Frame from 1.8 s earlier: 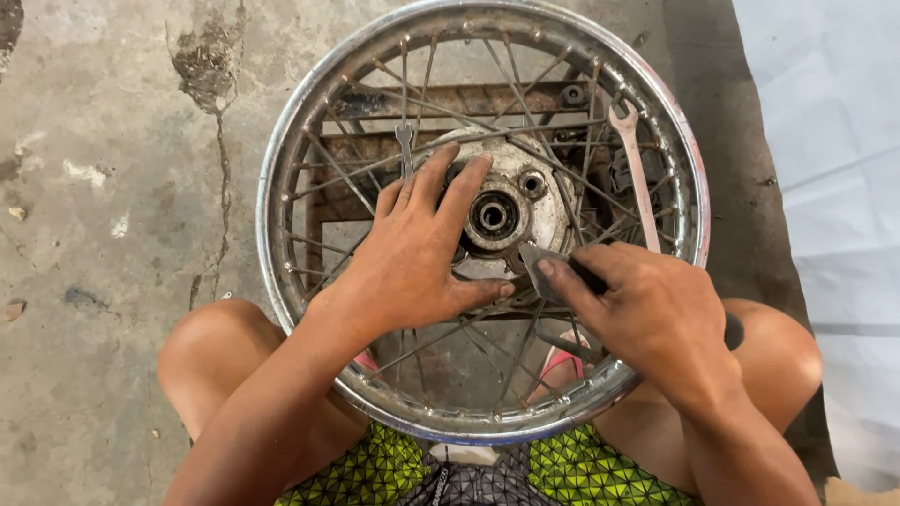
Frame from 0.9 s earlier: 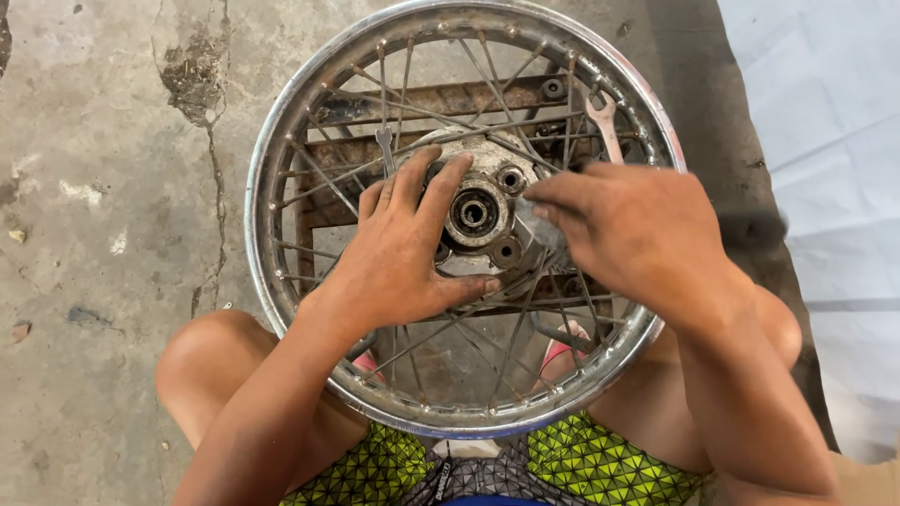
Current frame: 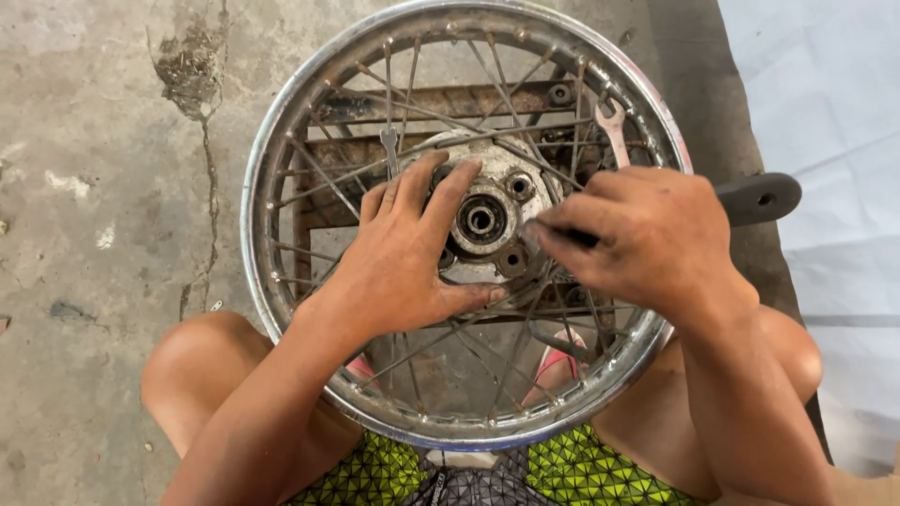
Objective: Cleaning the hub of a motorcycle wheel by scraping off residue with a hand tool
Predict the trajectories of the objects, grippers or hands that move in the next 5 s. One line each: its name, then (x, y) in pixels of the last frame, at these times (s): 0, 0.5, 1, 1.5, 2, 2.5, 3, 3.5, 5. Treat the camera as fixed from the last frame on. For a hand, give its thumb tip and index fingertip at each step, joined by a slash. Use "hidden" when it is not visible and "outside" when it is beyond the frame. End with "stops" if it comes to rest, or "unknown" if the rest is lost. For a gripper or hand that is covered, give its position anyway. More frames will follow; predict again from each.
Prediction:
black-handled scraper knife: (658, 215) (649, 241) (640, 251) (657, 243) (639, 251) (631, 250) (628, 248) (625, 247) (606, 256)
small dark open-end wrench: (394, 173) (394, 173) (394, 173) (394, 173) (396, 165) (398, 158) (400, 150) (373, 104) (455, 136)
left hand: (494, 300)/(471, 161) (488, 300)/(472, 159) (484, 300)/(470, 158) (487, 296)/(465, 160) (449, 292)/(456, 130) (434, 288)/(434, 121) (388, 251)/(418, 163) (394, 179)/(389, 134) (467, 225)/(498, 201)
right hand: (544, 213)/(560, 218) (533, 229)/(557, 237) (521, 235)/(548, 245) (550, 220)/(559, 219) (531, 230)/(549, 223) (539, 244)/(548, 220) (534, 247)/(546, 222) (531, 244)/(549, 223) (549, 278)/(545, 249)

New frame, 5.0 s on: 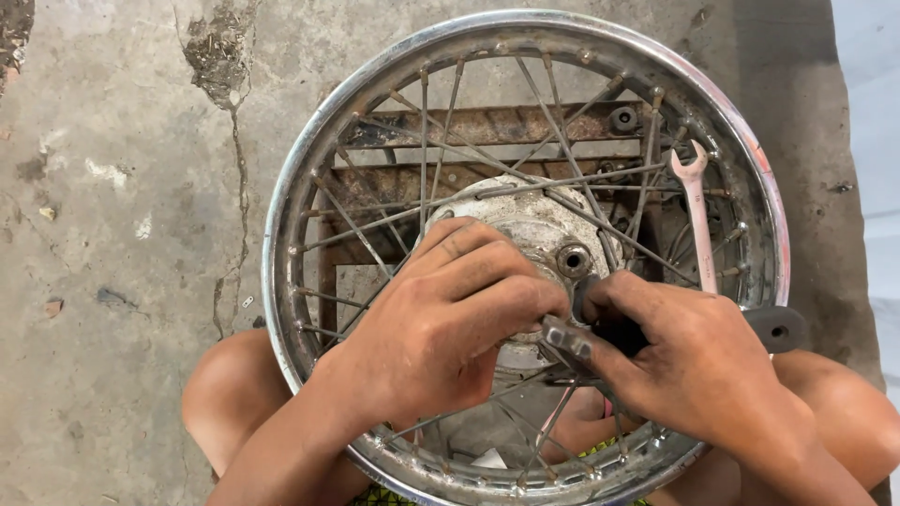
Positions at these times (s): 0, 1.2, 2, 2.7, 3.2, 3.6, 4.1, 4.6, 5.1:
black-handled scraper knife: (669, 335) (664, 330) (660, 326) (660, 322) (661, 321) (661, 320) (670, 320) (668, 340) (647, 334)
small dark open-end wrench: (527, 312) (516, 231) (527, 271) (500, 307) (498, 278) (520, 305) (473, 263) (422, 238) (412, 233)
left hand: (515, 320)/(558, 310) (472, 245)/(512, 218) (524, 309)/(539, 275) (480, 322)/(502, 303) (481, 296)/(505, 257) (445, 335)/(531, 300) (457, 250)/(459, 235) (409, 226)/(378, 195) (411, 226)/(375, 191)
right hand: (598, 348)/(597, 315) (570, 339)/(599, 315) (569, 336)/(598, 315) (570, 332)/(602, 312) (566, 329)/(600, 309) (568, 329)/(598, 310) (569, 330)/(599, 303) (518, 386)/(549, 279) (501, 374)/(551, 292)

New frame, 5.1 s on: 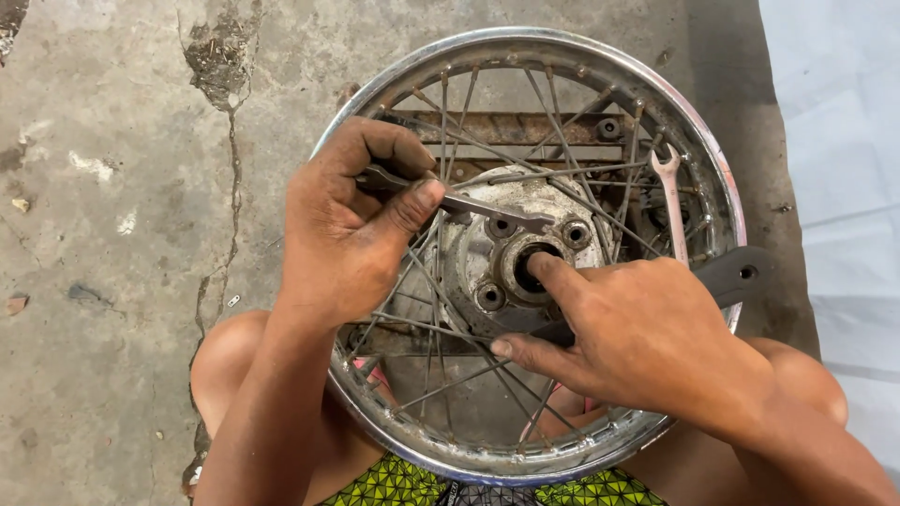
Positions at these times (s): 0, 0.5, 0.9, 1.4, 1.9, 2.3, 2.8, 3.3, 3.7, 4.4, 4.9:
black-handled scraper knife: (636, 309) (648, 298) (643, 313) (637, 302) (702, 285) (657, 262) (673, 317) (665, 304) (668, 300) (665, 294) (661, 343)
small dark open-end wrench: (453, 201) (438, 183) (441, 183) (441, 180) (440, 174) (445, 173) (442, 174) (448, 175) (447, 175) (446, 173) (434, 165)
left hand: (444, 200)/(420, 163) (429, 178)/(399, 150) (432, 180)/(407, 148) (435, 174)/(411, 150) (438, 174)/(414, 149) (434, 173)/(416, 143) (437, 171)/(416, 142) (442, 172)/(426, 146) (442, 172)/(426, 146) (441, 170)/(422, 144) (428, 154)/(402, 132)
right hand: (506, 346)/(551, 275) (529, 345)/(561, 272) (505, 357)/(563, 261) (512, 342)/(564, 276) (585, 338)/(581, 227) (572, 285)/(562, 263) (579, 350)/(567, 260) (580, 340)/(568, 266) (583, 340)/(574, 274) (577, 320)/(571, 269) (573, 347)/(566, 249)

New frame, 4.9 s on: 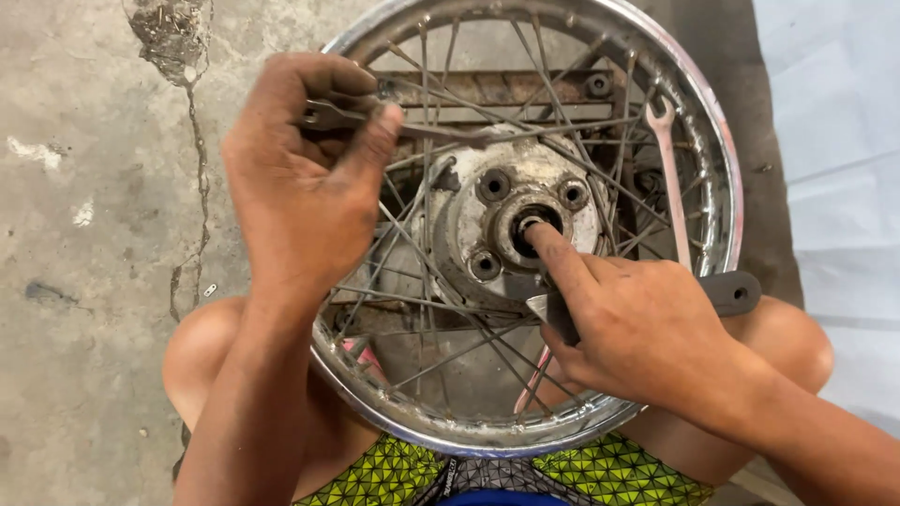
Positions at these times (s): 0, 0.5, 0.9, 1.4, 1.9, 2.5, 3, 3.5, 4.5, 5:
black-handled scraper knife: (640, 302) (632, 289) (609, 302) (607, 296) (654, 257) (711, 220) (729, 267) (747, 208) (714, 249) (740, 200)
small dark open-end wrench: (401, 128) (468, 134) (460, 140) (445, 141) (437, 138) (451, 175) (371, 130) (350, 129) (353, 135) (387, 139)
large silver combination wrench: (675, 197) (675, 197) (675, 197) (675, 197) (675, 197) (649, 201) (637, 204) (595, 231) (576, 261) (659, 159)
left hand: (394, 117)/(363, 90) (450, 134)/(429, 118) (446, 138)/(425, 126) (431, 140)/(414, 129) (428, 131)/(407, 121) (464, 174)/(425, 144) (358, 114)/(316, 92) (335, 110)/(294, 91) (338, 122)/(299, 95) (378, 117)/(338, 92)
right hand: (553, 315)/(542, 215) (535, 303)/(526, 213) (507, 300)/(523, 211) (505, 299)/(520, 231) (594, 231)/(588, 180) (642, 192)/(668, 194) (652, 249)/(633, 202) (650, 251)/(624, 216) (609, 276)/(592, 233) (654, 183)/(665, 129)

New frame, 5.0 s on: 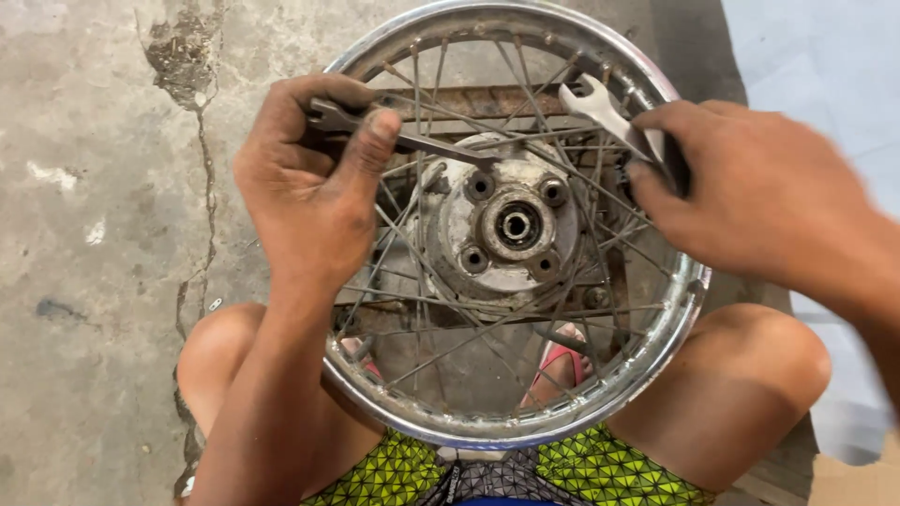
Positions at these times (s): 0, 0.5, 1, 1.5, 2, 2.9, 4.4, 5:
black-handled scraper knife: (731, 190) (653, 198) (713, 217) (692, 121) (659, 323) (679, 263) (701, 285) (729, 280)
small dark open-end wrench: (405, 139) (433, 153) (463, 179) (496, 208) (437, 202) (365, 169) (436, 197) (437, 203)
large silver combination wrench: (654, 155) (610, 183) (672, 202) stops
left hand: (396, 120)/(362, 99) (423, 138)/(403, 113) (614, 264)/(594, 170) (563, 213)/(552, 140) (462, 213)/(446, 175) (390, 168)/(371, 139) (462, 207)/(444, 170) (463, 211)/(440, 170)
right hand: (650, 177)/(658, 127) (597, 164)/(622, 151) outside/(817, 108) (655, 120)/(693, 40) (623, 346)/(605, 268) (653, 265)/(589, 245) (614, 268)/(595, 234) (659, 279)/(620, 234)

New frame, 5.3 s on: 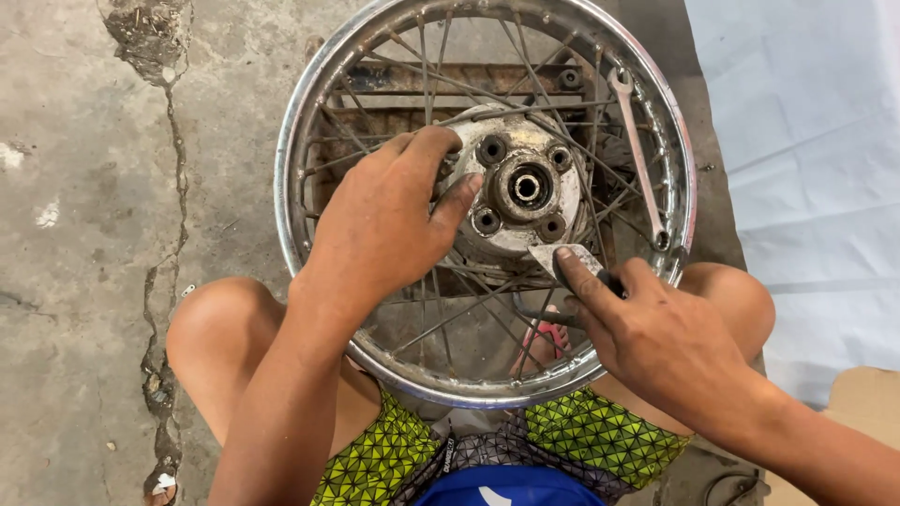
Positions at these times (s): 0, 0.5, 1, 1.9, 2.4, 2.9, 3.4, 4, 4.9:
black-handled scraper knife: (633, 306) (637, 291) (649, 261) (573, 333) (576, 335) (554, 320) (521, 299) (471, 308) (445, 268)
left hand: (465, 187)/(449, 142) (475, 197)/(454, 142) (474, 204)/(456, 145) (480, 211)/(466, 159) (486, 211)/(466, 161) (477, 209)/(461, 169) (472, 228)/(441, 239) (464, 214)/(436, 230) (474, 178)/(446, 190)
right hand: (579, 310)/(567, 248) (576, 288)/(562, 229) (623, 268)/(573, 222) (558, 294)/(549, 251) (564, 295)/(551, 252) (540, 270)/(529, 236) (516, 248)/(526, 230) (488, 282)/(447, 303) (465, 246)/(421, 249)

